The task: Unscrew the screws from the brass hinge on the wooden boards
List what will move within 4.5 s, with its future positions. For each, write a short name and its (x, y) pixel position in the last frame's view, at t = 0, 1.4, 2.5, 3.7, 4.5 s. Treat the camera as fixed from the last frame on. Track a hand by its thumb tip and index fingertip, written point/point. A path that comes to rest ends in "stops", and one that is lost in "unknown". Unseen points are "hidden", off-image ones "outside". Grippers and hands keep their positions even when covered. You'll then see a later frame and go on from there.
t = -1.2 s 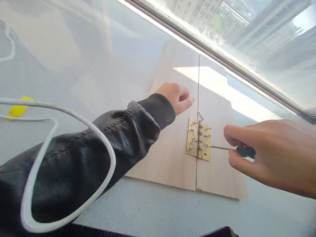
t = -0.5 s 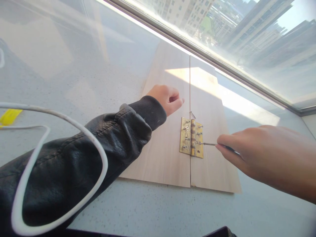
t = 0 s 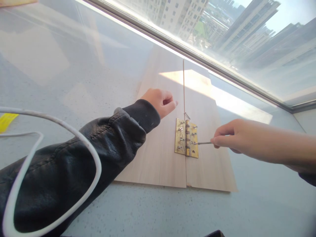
black-handled screwdriver: hidden (213, 145) (221, 149) (218, 145) (212, 142)

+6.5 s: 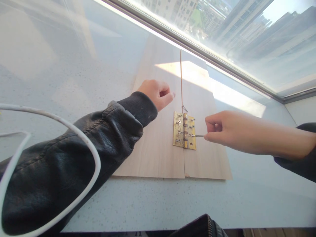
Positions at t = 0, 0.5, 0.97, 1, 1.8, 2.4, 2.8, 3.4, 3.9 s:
black-handled screwdriver: (208, 135) (224, 110) (203, 101) (202, 101) (223, 115) (219, 123) (204, 100) (225, 142) (221, 142)
silver screw: (185, 109) (185, 109) (185, 109) (185, 109) (185, 109) (185, 109) (188, 108) (201, 153) (193, 142)
right hand: (206, 134)/(219, 138) (223, 112)/(224, 113) (194, 102)/(191, 101) (193, 103)/(191, 102) (213, 126)/(218, 106) (217, 117)/(212, 124) (189, 106)/(191, 107) (205, 149)/(205, 149) (202, 143)/(198, 142)

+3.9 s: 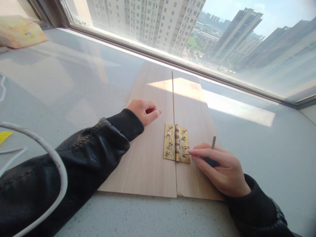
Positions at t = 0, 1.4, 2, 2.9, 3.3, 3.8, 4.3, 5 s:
black-handled screwdriver: (212, 153) (208, 156) (204, 157) (202, 155) (203, 152) (201, 154) (200, 154) (215, 144)
right hand: (194, 156)/(188, 154) (195, 159)/(188, 157) (194, 158)/(185, 155) (193, 158)/(187, 155) (189, 159)/(189, 154) (189, 159)/(187, 157) (191, 160)/(185, 157) (207, 148)/(218, 138)

